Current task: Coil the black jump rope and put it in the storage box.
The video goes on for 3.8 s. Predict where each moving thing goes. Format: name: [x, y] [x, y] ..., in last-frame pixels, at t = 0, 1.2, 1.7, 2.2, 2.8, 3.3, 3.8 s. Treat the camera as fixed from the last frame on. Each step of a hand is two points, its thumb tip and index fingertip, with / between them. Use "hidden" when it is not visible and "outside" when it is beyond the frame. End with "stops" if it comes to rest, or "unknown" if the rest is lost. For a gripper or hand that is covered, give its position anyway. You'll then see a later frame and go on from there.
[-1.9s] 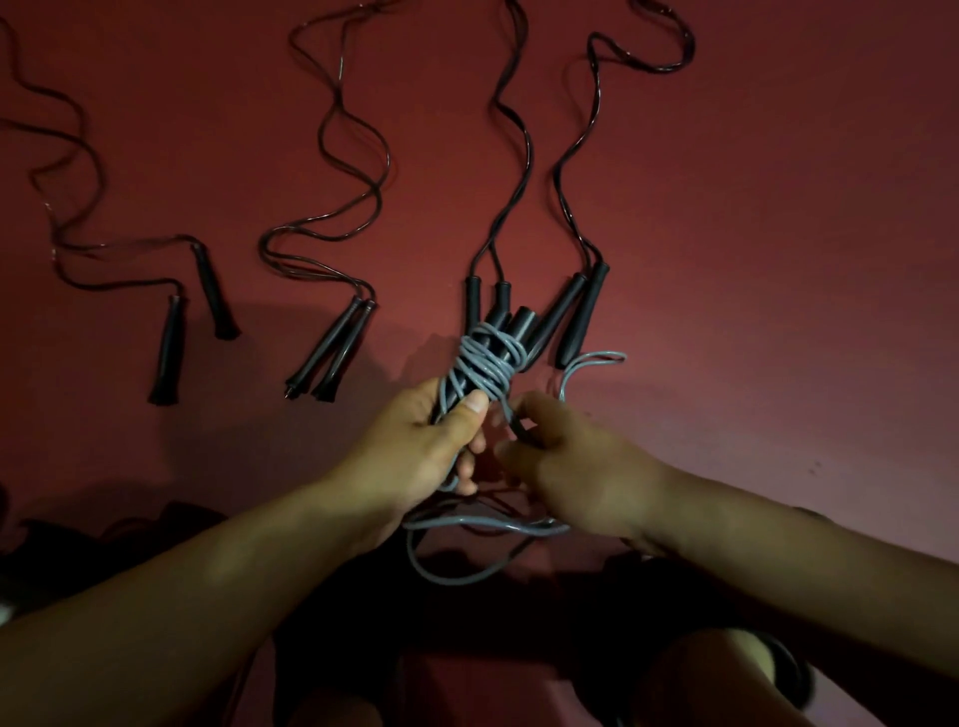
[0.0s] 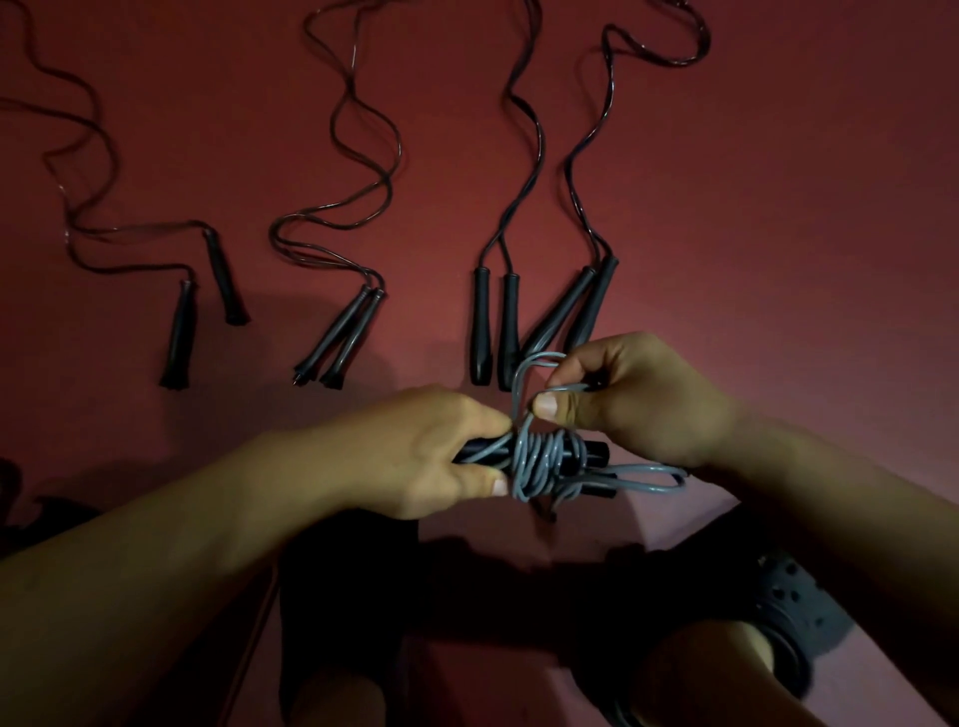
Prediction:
gray jump rope with black handles: [542, 462] [573, 519] [563, 483] [552, 445] [527, 467] [511, 325] [480, 362]
right hand: [531, 403]/[548, 412] [570, 439]/[588, 446] unknown

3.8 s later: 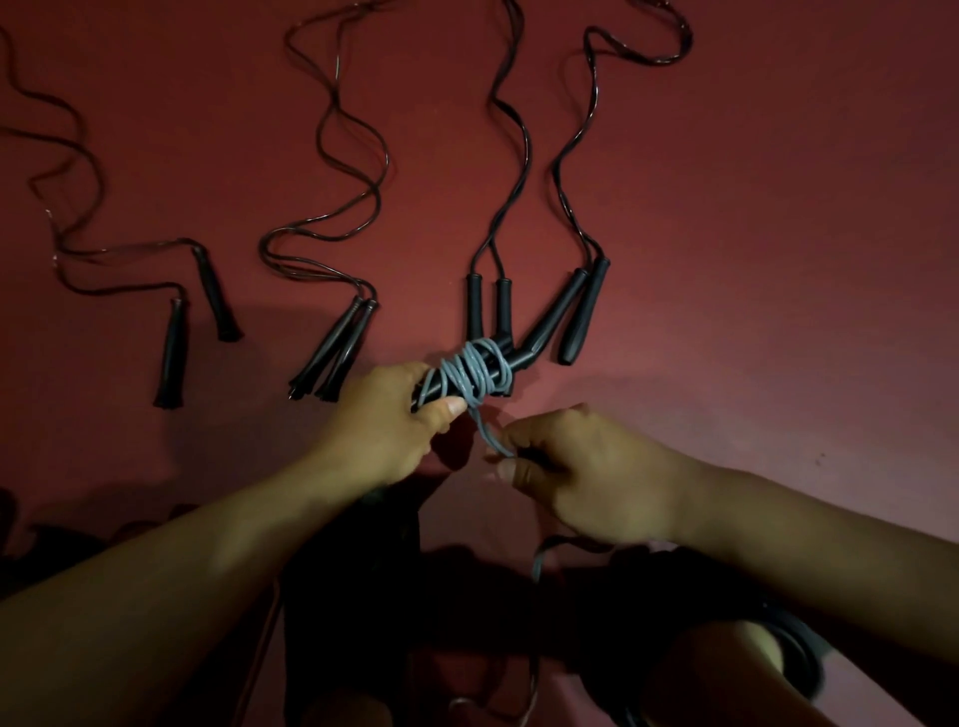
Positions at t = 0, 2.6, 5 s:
gray jump rope with black handles: [474, 370] [514, 357] [559, 345]
left hand: [458, 392]/[457, 385] [492, 391]/[482, 423] [518, 394]/[521, 394]
right hand: [496, 463]/[516, 479] [514, 421]/[509, 459] [531, 390]/[567, 426]

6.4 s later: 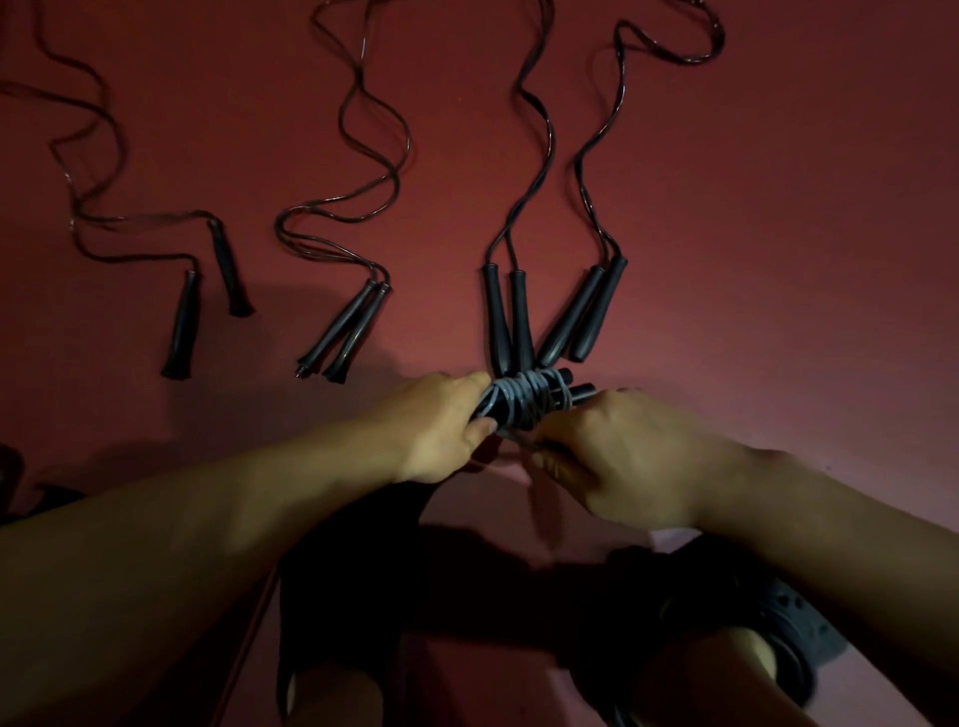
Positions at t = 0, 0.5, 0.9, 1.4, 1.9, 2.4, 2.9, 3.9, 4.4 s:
gray jump rope with black handles: [527, 397] [529, 440] [587, 481] [618, 468] [557, 343] [508, 348] [506, 372] [506, 399] [569, 452]
left hand: [498, 414]/[486, 392] [504, 453]/[491, 447] [536, 488]/[517, 483] [558, 488]/[565, 478] [530, 384]/[527, 392] [484, 379]/[453, 391] [475, 388]/[465, 391] [483, 415]/[477, 412] [523, 449]/[513, 446]
right hand: [525, 447]/[533, 442] [547, 419]/[556, 426] [556, 402]/[577, 397] [588, 405]/[597, 404] [534, 428]/[542, 444] [523, 466]/[524, 459] [530, 442]/[528, 449] [532, 399]/[545, 418] [541, 351]/[565, 367]

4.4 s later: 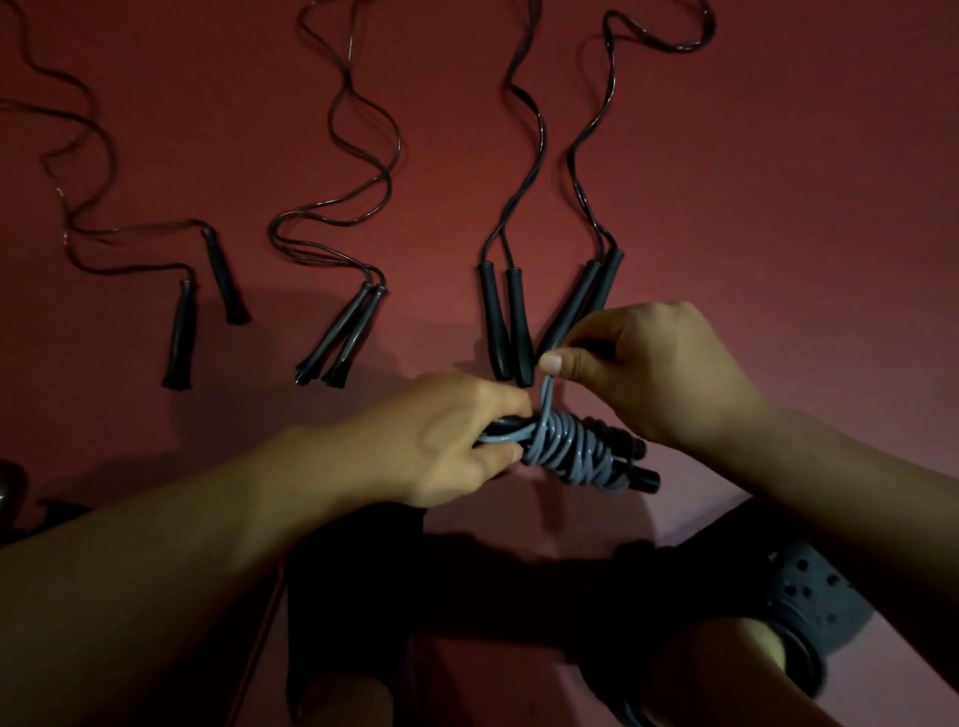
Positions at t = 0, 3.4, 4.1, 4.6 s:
gray jump rope with black handles: [569, 450] [481, 450] [506, 425] [503, 413]
left hand: [524, 448]/[513, 445] [506, 340]/[526, 362] [509, 362]/[519, 394] [502, 394]/[511, 398]
right hand: [538, 349]/[563, 364] [511, 408]/[532, 415] [554, 356]/[541, 364] [523, 379]/[510, 394]

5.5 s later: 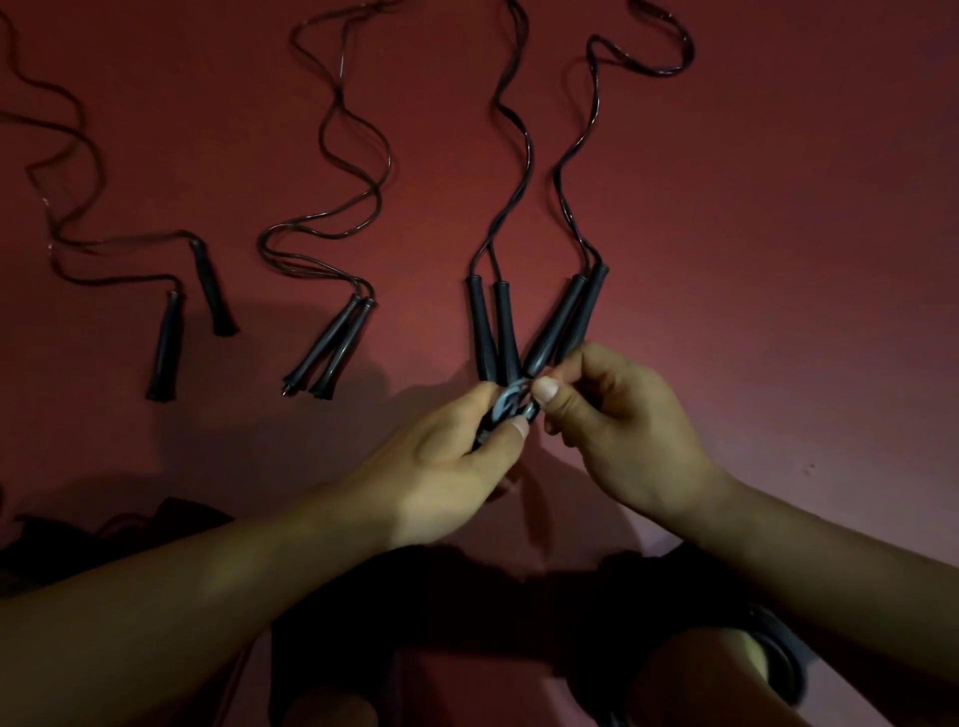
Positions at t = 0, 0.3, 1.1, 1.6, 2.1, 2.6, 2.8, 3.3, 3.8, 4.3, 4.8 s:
gray jump rope with black handles: [505, 412] [471, 460] [49, 515] outside outside outside hidden hidden hidden hidden hidden
black jump rope with thick handles: [571, 315] [571, 315] [571, 315] [571, 315] [571, 315] [571, 315] [571, 315] [571, 315] [570, 311] [575, 353] [533, 419]
left hand: [529, 413]/[537, 426] [517, 380]/[514, 419] [139, 380]/[203, 417] outside/[15, 602] outside outside [231, 347]/[261, 376] [484, 314]/[463, 345] [576, 326]/[549, 314] [583, 357]/[585, 359] [518, 458]/[545, 425]
right hand: [536, 381]/[547, 401] [529, 388]/[509, 386] [273, 363]/[260, 371] outside outside [123, 434]/[124, 452] [289, 324]/[295, 346] [568, 304]/[580, 321] [590, 343]/[567, 323] [651, 317]/[641, 289] [602, 377]/[574, 405]

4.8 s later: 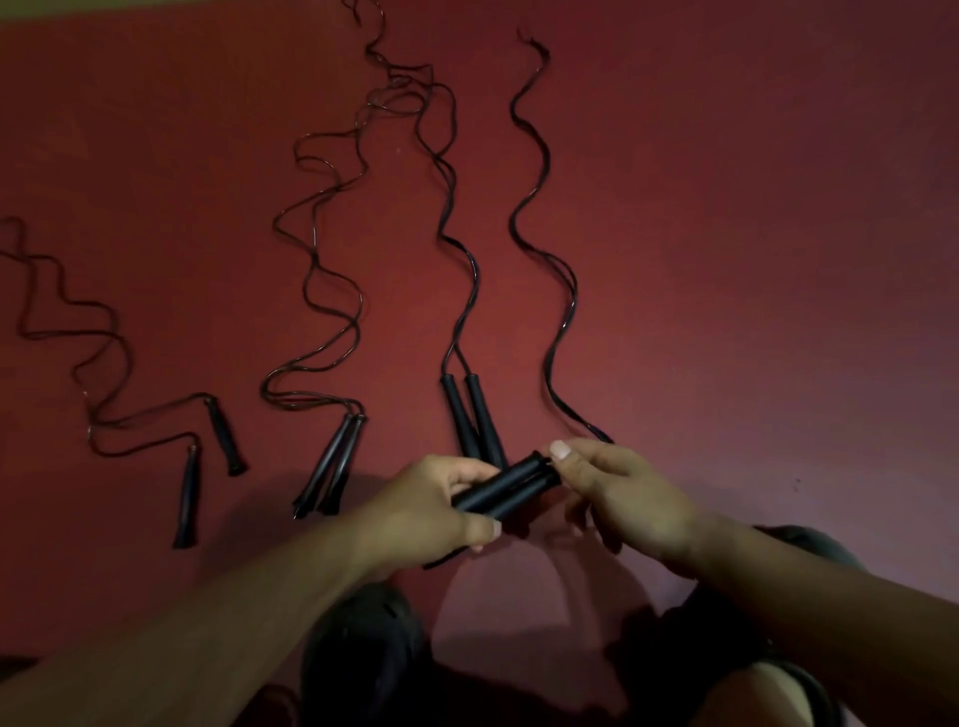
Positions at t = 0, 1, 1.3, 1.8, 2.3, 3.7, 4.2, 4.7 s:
black jump rope with thick handles: [502, 492] [443, 418] [391, 411] [428, 427] [506, 480] [462, 512] [517, 517] [489, 458]
left hand: [500, 531]/[518, 495] [463, 413]/[479, 408] [418, 408]/[428, 417] [433, 451]/[433, 460] [491, 507]/[501, 513] unknown
right hand: [551, 441]/[535, 471] [507, 459]/[481, 490] [522, 429]/[510, 511] [560, 498]/[592, 509] [548, 433]/[548, 457] [601, 406]/[628, 444] [581, 358]/[598, 393] [556, 475]/[583, 494]

